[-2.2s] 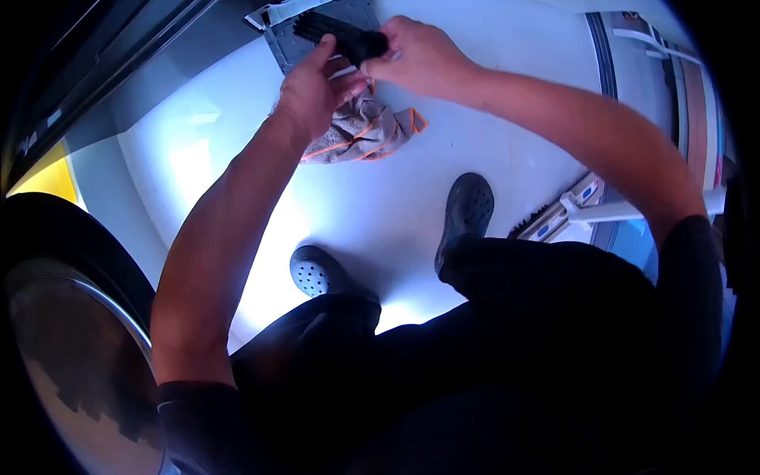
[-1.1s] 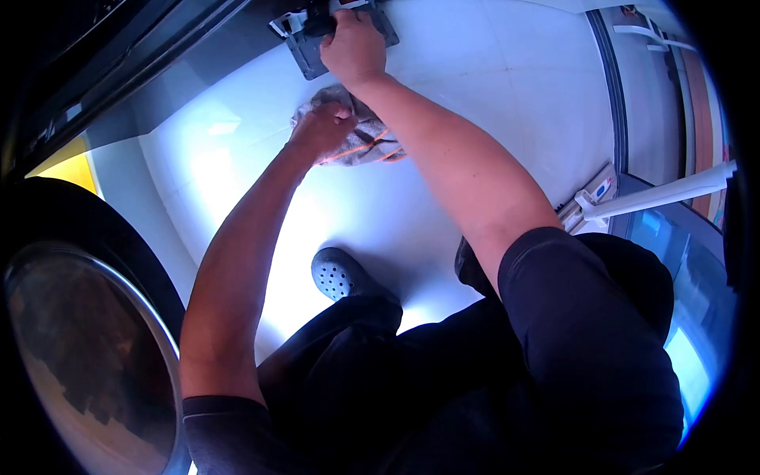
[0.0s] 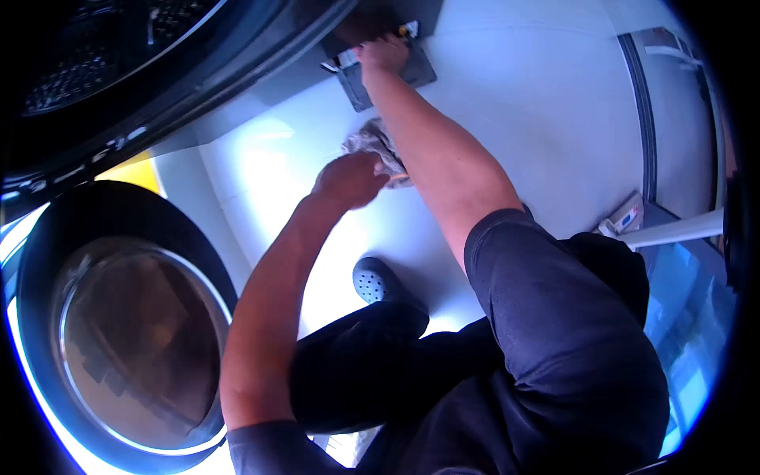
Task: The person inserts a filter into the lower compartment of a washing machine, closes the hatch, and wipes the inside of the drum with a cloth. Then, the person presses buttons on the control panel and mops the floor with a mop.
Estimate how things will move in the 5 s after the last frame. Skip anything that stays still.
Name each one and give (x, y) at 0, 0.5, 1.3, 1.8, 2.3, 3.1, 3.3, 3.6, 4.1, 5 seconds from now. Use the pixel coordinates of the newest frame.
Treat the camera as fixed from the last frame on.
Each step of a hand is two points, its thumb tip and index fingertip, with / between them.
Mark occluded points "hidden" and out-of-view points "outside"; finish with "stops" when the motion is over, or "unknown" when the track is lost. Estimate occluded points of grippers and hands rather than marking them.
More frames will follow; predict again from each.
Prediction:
left hand: (384, 178)/(374, 170) (394, 258)/(377, 207) (404, 303)/(392, 233) (406, 308)/(394, 236) (389, 297)/(378, 227) (390, 308)/(370, 238) (387, 308)/(369, 239) (395, 307)/(383, 238) (379, 301)/(365, 242) (377, 301)/(367, 243)
right hand: (377, 28)/(371, 28) (368, 39)/(371, 32) (371, 36)/(371, 35) (371, 42)/(378, 38) (351, 40)/(366, 35) (369, 47)/(376, 42) (366, 39)/(360, 40) (365, 25)/(357, 28) (362, 38)/(369, 35) (359, 42)/(357, 41)

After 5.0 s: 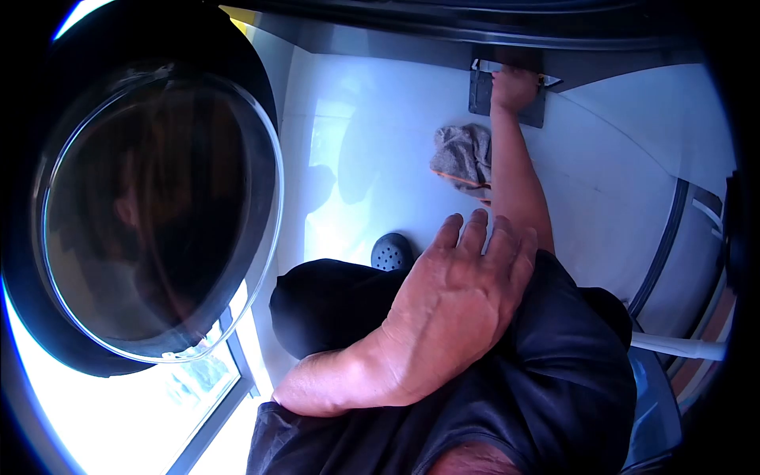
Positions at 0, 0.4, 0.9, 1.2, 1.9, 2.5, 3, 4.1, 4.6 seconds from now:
left hand: (505, 281)/(520, 232) (498, 280)/(516, 232) (503, 277)/(521, 228) (504, 283)/(525, 229) (496, 292)/(525, 236) (495, 289)/(520, 233) (502, 286)/(539, 225) (506, 267)/(534, 217) (524, 264)/(544, 215)

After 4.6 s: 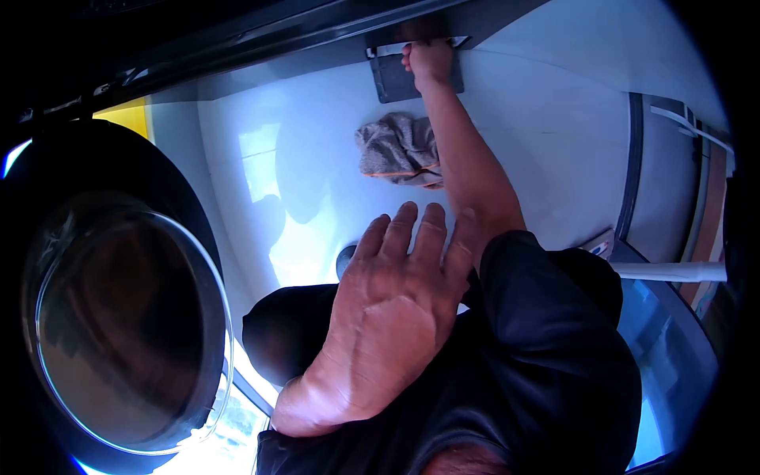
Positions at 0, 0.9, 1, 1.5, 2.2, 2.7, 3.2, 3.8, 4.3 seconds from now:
grey cloth with orange trim: (400, 150) (419, 135) (452, 123) (493, 125) (494, 123) (515, 120) (528, 122) stops
left hand: (453, 277)/(461, 218) (421, 268)/(425, 223) (428, 236)/(427, 202) (390, 31)/(397, 31) (397, 27)/(410, 23) (428, 99)/(431, 104) (436, 177)/(431, 177) (435, 171)/(427, 171) (435, 179)/(428, 178)
right hand: (414, 36)/(408, 40) (443, 154)/(432, 144) (471, 144)/(466, 131) (511, 144)/(516, 128) (512, 143)/(516, 125) (540, 133)/(539, 117) (506, 205)/(501, 194) (519, 207)/(514, 199) (499, 203)/(502, 200)

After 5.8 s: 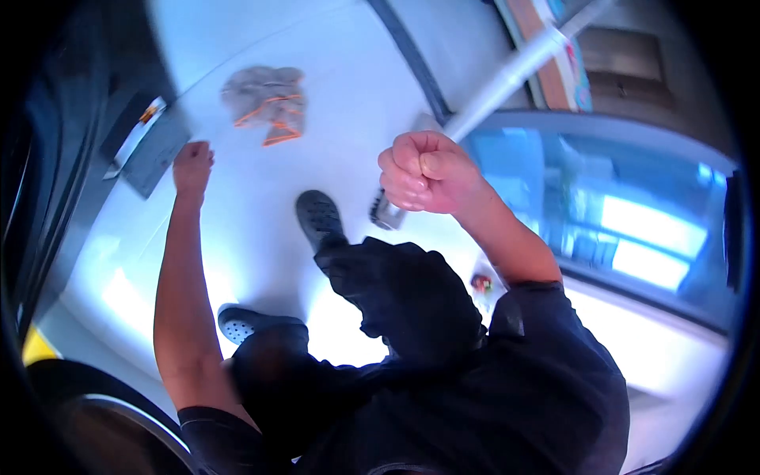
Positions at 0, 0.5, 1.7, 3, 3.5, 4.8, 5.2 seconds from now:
left hand: (209, 147)/(212, 149) (257, 144)/(253, 147) (263, 178)/(260, 176) (294, 171)/(288, 169) (285, 167)/(273, 163) (160, 177)/(158, 175) (160, 172)/(159, 165)
right hand: (427, 160)/(422, 175) (484, 247)/(482, 251) (494, 289)/(493, 291) (535, 251)/(515, 242) (546, 222)/(503, 221) (272, 114)/(283, 100) (276, 113)/(285, 105)

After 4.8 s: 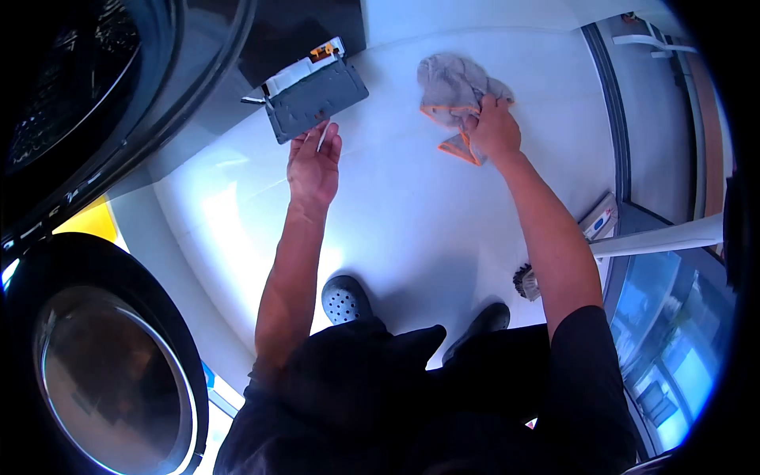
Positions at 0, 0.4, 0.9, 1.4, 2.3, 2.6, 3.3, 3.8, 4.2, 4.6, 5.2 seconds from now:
dark grey filter hatch cover: (317, 100) (321, 100) (321, 95) (311, 84) (320, 95) (317, 96) (302, 76) (300, 67) (303, 67) (304, 66) (310, 69)
left hand: (313, 131)/(311, 127) (314, 125)/(316, 116) (307, 116)/(314, 111) (301, 99)/(309, 96) (305, 107)/(309, 97) (297, 107)/(306, 99) (283, 81)/(297, 77) (280, 75)/(297, 79) (280, 71)/(306, 73) (282, 69)/(308, 70) (287, 73)/(305, 76)

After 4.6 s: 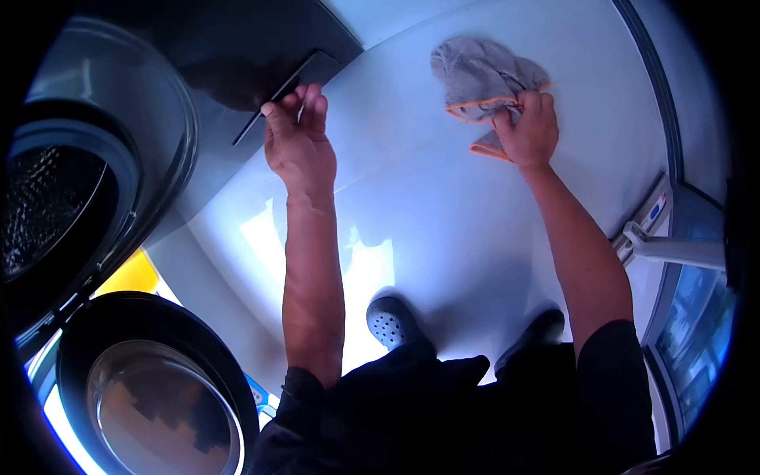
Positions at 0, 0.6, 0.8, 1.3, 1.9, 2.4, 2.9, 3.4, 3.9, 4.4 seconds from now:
dark grey filter hatch cover: (291, 93) (301, 93) (302, 91) (307, 106) (298, 92) (297, 108) stops
grey cloth with orange trim: (488, 87) (487, 89) (486, 89) (485, 87) (485, 88) (485, 88) (487, 90) (432, 153) (370, 145) (271, 294)
left hand: (263, 106)/(292, 99) (271, 109)/(292, 107) (268, 108)/(290, 107) (292, 125)/(315, 119) (275, 99)/(295, 94) (278, 110)/(297, 108) (439, 197)/(440, 193) (487, 205)/(470, 170) (418, 156)/(394, 122) (272, 279)/(254, 281)
right hand: (504, 109)/(520, 100) (506, 109)/(521, 101) (506, 109)/(521, 101) (506, 108)/(521, 101) (505, 108)/(521, 99) (505, 108)/(521, 99) (502, 102)/(512, 78) (484, 185)/(476, 159) (525, 176)/(526, 161) (517, 179)/(523, 168)

